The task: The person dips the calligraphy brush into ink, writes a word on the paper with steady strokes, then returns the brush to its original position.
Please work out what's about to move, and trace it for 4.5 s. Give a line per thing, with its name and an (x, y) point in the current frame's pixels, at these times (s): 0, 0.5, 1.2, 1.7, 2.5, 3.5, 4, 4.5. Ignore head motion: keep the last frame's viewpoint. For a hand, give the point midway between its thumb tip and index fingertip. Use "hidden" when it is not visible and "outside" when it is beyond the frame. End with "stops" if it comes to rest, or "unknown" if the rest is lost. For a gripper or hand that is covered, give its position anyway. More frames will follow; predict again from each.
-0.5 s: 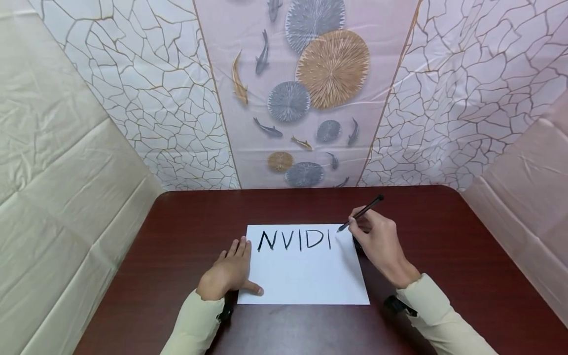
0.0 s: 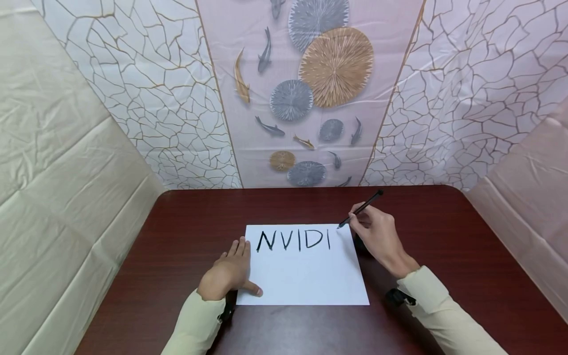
black calligraphy brush: (360, 209) (362, 209) (362, 211) (356, 231) (362, 212) (367, 225) (361, 221) (360, 220)
right hand: (356, 214) (357, 214) (358, 217) (352, 234) (357, 216) (364, 232) (357, 225) (356, 225)

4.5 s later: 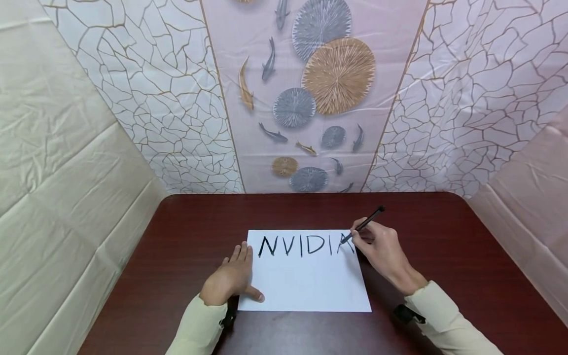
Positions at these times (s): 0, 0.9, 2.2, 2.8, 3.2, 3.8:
black calligraphy brush: (362, 225) (373, 222) (391, 198) (388, 224) (387, 234) (385, 239)
right hand: (358, 230) (367, 228) (388, 198) (387, 222) (387, 232) (387, 235)

